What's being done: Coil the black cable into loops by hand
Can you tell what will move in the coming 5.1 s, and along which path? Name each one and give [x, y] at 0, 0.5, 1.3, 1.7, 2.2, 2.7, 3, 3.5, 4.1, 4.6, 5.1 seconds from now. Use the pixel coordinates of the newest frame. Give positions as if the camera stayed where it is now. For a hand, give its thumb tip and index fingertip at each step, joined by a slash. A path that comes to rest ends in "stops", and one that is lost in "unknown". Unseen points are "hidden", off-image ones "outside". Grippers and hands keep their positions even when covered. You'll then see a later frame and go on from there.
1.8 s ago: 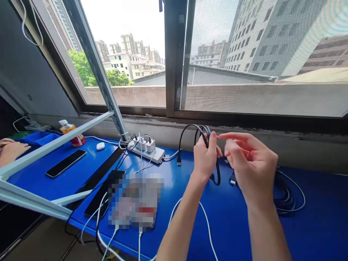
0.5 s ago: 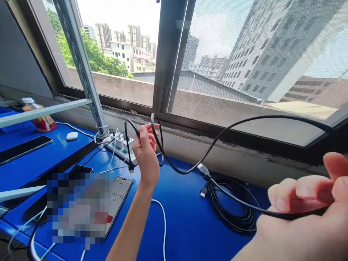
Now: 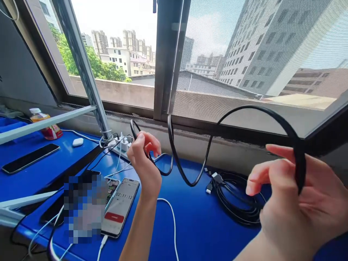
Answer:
black HDMI cable: [209, 145] [185, 161] [200, 154] [202, 160] [183, 164] [193, 156] [205, 146] [198, 154] [224, 146] [232, 148] [229, 158]
left hand: [144, 135]/[157, 152] [173, 133]/[175, 169] [201, 151]/[197, 138] [180, 134]/[188, 134] [174, 129]/[185, 147] [196, 136]/[197, 157] [177, 130]/[172, 164] [191, 133]/[187, 165] [197, 147]/[182, 119] [203, 146]/[196, 126] [196, 135]/[199, 145]
right hand: [272, 154]/[268, 147] [217, 162]/[215, 157] [224, 142]/[220, 143] [271, 154]/[281, 194] [188, 168]/[181, 173] [188, 173]/[190, 180] [227, 143]/[213, 148] [184, 167]/[187, 159] [222, 153]/[228, 142] unknown

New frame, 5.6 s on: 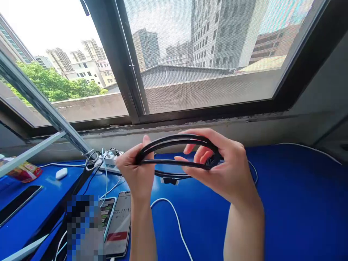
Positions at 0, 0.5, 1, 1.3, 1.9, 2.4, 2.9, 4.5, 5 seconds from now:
black HDMI cable: [177, 154] [191, 151] [198, 137] [182, 137] [175, 139] [186, 124] [176, 133] [178, 146] [178, 139]
left hand: [150, 137]/[149, 163] [163, 136]/[163, 156] [181, 140]/[181, 155] [172, 140]/[170, 154] [188, 150]/[194, 175] [169, 133]/[186, 143] [155, 134]/[160, 140] [171, 142]/[174, 130] [168, 138]/[169, 129]
right hand: [179, 158]/[180, 136] [193, 138]/[189, 132] [207, 125]/[209, 117] [193, 131]/[195, 120] [175, 142]/[177, 129] [204, 126]/[204, 114] [180, 130]/[193, 111] unknown

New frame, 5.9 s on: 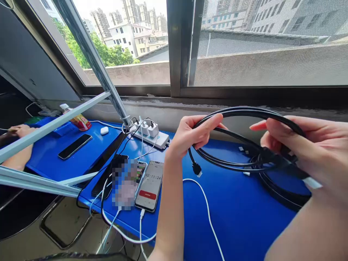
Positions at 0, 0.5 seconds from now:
left hand: [230, 112]/[223, 132] [218, 108]/[223, 110]
right hand: [261, 121]/[252, 132] [264, 112]/[273, 98]

